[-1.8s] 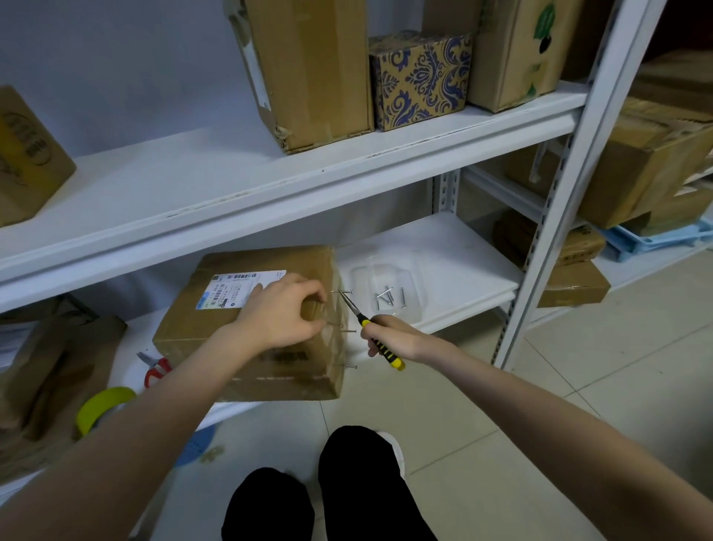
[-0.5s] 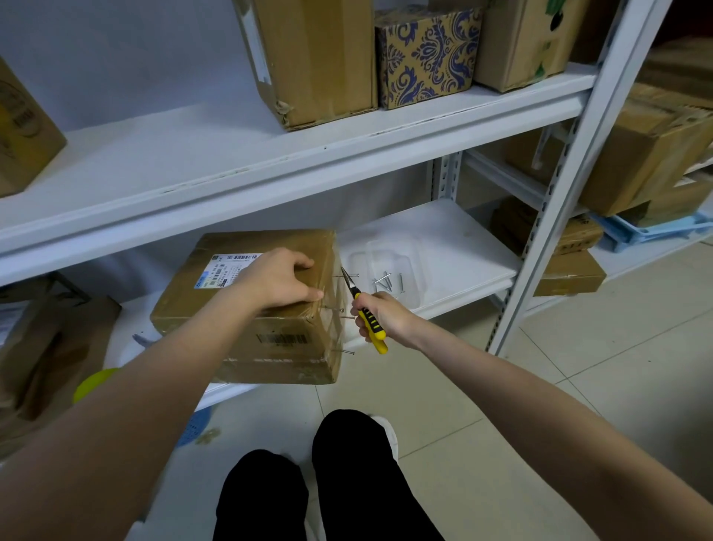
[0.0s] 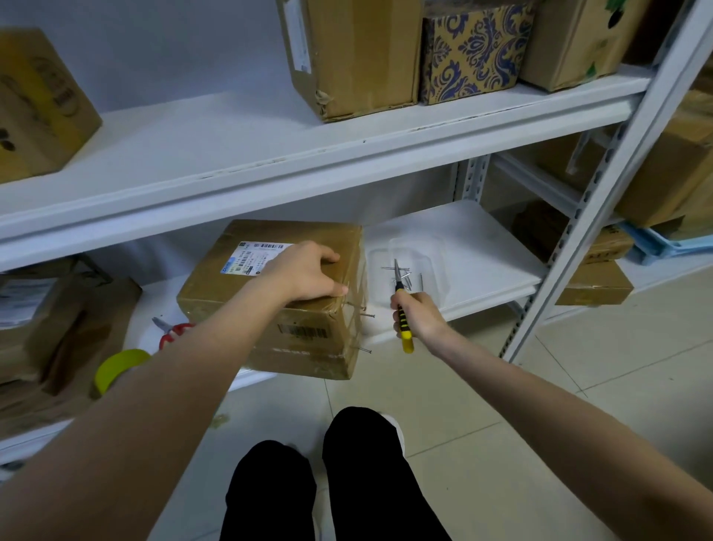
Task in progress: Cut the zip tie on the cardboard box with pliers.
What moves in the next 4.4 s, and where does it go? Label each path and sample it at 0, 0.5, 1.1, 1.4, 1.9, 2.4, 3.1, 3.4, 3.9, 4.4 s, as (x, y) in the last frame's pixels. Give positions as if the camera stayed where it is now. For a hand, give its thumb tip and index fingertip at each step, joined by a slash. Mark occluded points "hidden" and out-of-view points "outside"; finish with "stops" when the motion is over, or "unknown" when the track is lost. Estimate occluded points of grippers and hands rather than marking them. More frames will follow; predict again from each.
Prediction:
brown cardboard box with white and blue shipping label: (281, 298) (282, 296) (276, 289) (278, 291) (278, 289) (279, 289) (279, 283) (274, 287) (268, 291) (270, 292)
yellow and black needle-nose pliers: (402, 309) (420, 290) (394, 332) (380, 321) (370, 319) (400, 313) (424, 282) (402, 317) (360, 346) (361, 335)
small metal nail: hidden hidden (361, 279) (361, 279) (364, 278) (379, 276) hidden hidden hidden hidden
small metal nail: (368, 316) (368, 316) (368, 316) (368, 316) (368, 316) (368, 316) (368, 316) (368, 316) (359, 309) (355, 307)
left hand: (347, 287)/(339, 252) (348, 280)/(330, 244) (350, 263)/(335, 249) (343, 290)/(334, 259) (356, 281)/(336, 263) (355, 283)/(338, 265) (356, 284)/(326, 247) (348, 290)/(324, 244) (334, 303)/(316, 249) (336, 290)/(317, 248)
right hand: (387, 300)/(394, 311) (411, 290)/(424, 305) (386, 340)/(398, 344) (376, 333)/(388, 333) (359, 312)/(362, 326) (383, 305)/(389, 317) (417, 284)/(429, 300) (384, 308)/(395, 320) (346, 325)/(350, 341) (351, 322)/(351, 331)

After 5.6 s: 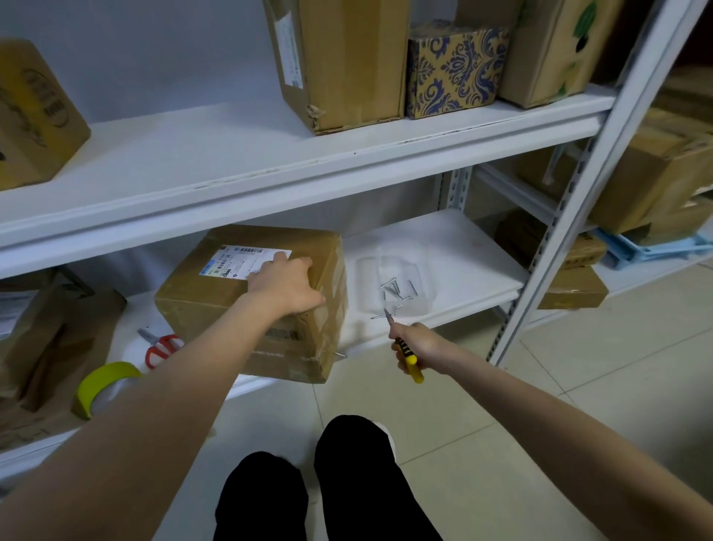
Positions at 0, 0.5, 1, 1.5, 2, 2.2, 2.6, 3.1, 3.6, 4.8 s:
yellow and black needle-nose pliers: (404, 347) (407, 298) (383, 360) (353, 387) (352, 371) (362, 367) (366, 368) (407, 322) (403, 277) (385, 284)
small metal nail: (341, 355) (341, 355) (341, 355) (341, 355) (342, 344) (345, 344) (345, 346) (388, 290) hidden hidden
left hand: (326, 298)/(312, 259) (322, 298)/(309, 257) (329, 305)/(309, 255) (331, 316)/(320, 257) stops
right hand: (389, 336)/(395, 343) (400, 296)/(415, 311) (367, 350)/(374, 369) (338, 366)/(344, 386) (341, 360)/(343, 372) (351, 355)/(356, 366) (353, 357)/(359, 370) (390, 309)/(400, 320) (395, 280)/(406, 296) (384, 265)/(403, 265)

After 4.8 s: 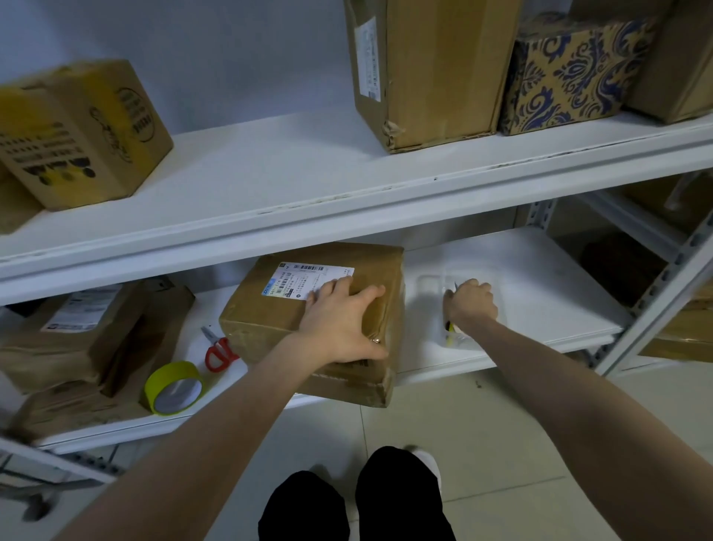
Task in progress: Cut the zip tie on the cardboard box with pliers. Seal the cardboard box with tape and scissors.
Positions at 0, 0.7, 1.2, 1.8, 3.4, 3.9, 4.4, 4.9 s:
brown cardboard box with white and blue shipping label: (320, 320) (336, 318) (327, 325) stops
yellow tape roll: (174, 387) (174, 387) (174, 387) (146, 397) (203, 403) (193, 394) (182, 402) (200, 385)
left hand: (387, 350)/(384, 283) (355, 327)/(325, 274) (281, 354)/(268, 335) (184, 385)/(182, 392) (193, 370)/(177, 387) (179, 355)/(169, 379) (148, 371)/(145, 378) (140, 354)/(141, 369)
right hand: (450, 291)/(471, 291) (424, 256)/(416, 268) (376, 312)/(393, 310) (224, 353)/(211, 336) (212, 385)/(203, 384) (205, 363)/(205, 369) (161, 371)/(155, 378) (173, 373)/(165, 385)

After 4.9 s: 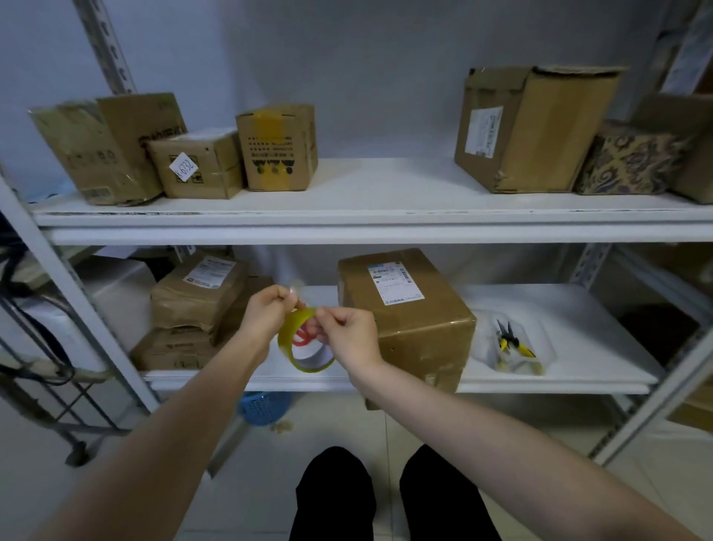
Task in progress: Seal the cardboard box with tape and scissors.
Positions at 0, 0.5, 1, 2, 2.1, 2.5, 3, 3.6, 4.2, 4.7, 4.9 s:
yellow tape roll: (308, 340) (312, 363) (324, 346) (314, 342) (318, 338) (324, 346) (332, 351) (333, 351) (387, 358) (408, 367) (406, 366)
left hand: (290, 298)/(296, 306) (318, 320)/(321, 323) (336, 330)/(329, 307) (336, 318)/(341, 316) (342, 317)/(348, 317) (363, 316)/(350, 329) (364, 321)/(351, 327) (363, 335)/(371, 306) (381, 322)/(369, 318) (401, 335)/(403, 348) (406, 340)/(402, 359)
right hand: (322, 311)/(312, 320) (325, 314)/(339, 305) (341, 287)/(340, 293) (390, 292)/(388, 301) (395, 296)/(394, 305) (396, 305)/(399, 315) (394, 311)/(408, 315) (363, 333)/(377, 318) (409, 330)/(407, 314) (415, 318)/(424, 312) (411, 316)/(422, 309)

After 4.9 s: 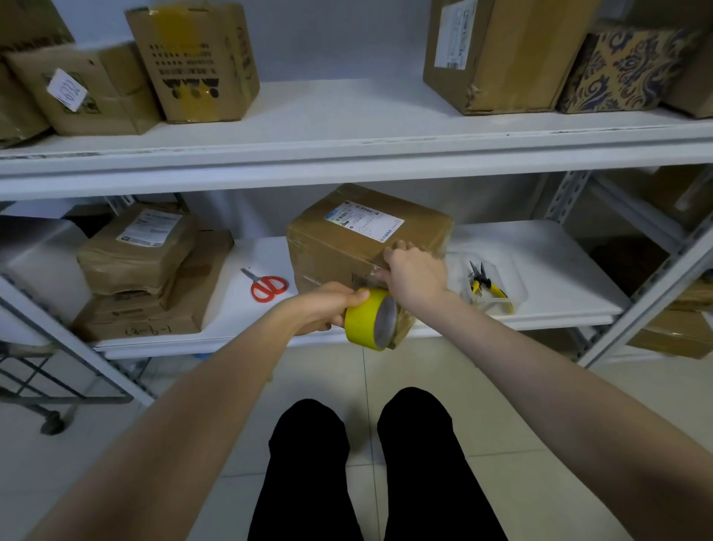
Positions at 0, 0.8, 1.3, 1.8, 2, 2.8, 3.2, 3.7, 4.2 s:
yellow tape roll: (371, 319) (372, 339) (365, 333) (365, 331) (356, 340) (356, 340) (356, 340) (366, 330) (367, 337)
red-handled scissors: (264, 286) (264, 286) (264, 286) (264, 286) (264, 286) (248, 275) (228, 263) (321, 241) (395, 236)
left hand: (371, 292)/(367, 311) (379, 307)/(369, 318) (378, 305)/(369, 316) (362, 312)/(357, 315) (335, 303)/(338, 299) (240, 293)/(238, 287) (227, 300)/(232, 302) (349, 302)/(352, 299) (375, 308)/(374, 304)
right hand: (375, 266)/(388, 256) (373, 274)/(390, 255) (373, 286)/(392, 255) (374, 284)/(389, 249) (350, 275)/(363, 251) (262, 295)/(253, 274) (237, 279)/(250, 275) (312, 248)/(343, 266) (397, 235)/(397, 227)

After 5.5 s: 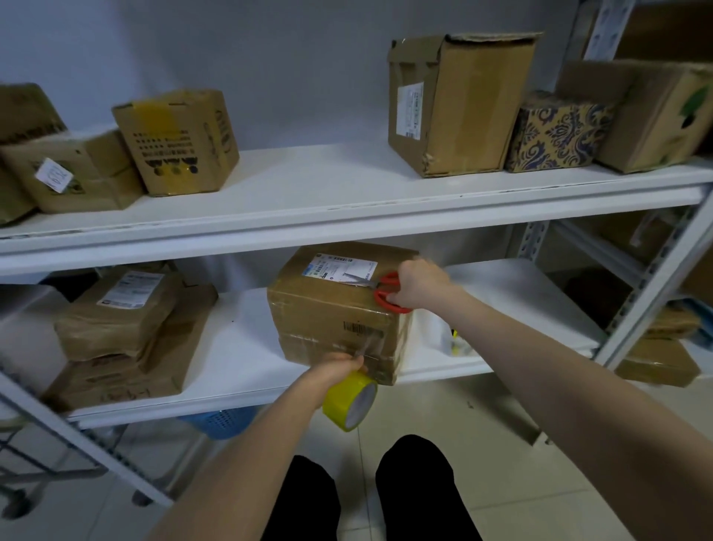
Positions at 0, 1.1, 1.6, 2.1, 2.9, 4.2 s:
yellow tape roll: (350, 400) (343, 400) (318, 405) (318, 401) (310, 395) (317, 389)
red-handled scissors: (383, 289) (403, 355) (412, 358) (401, 366) (403, 358) (388, 280)
left hand: (365, 358)/(366, 368) (362, 364)/(361, 366) (345, 366)/(333, 364) (341, 363)/(329, 360) (331, 357)/(321, 360) (336, 349)/(332, 359)
right hand: (382, 292)/(402, 286) (379, 353)/(415, 367) (391, 366)/(419, 375) (380, 370)/(408, 382) (369, 346)/(402, 384) (390, 346)/(379, 315)

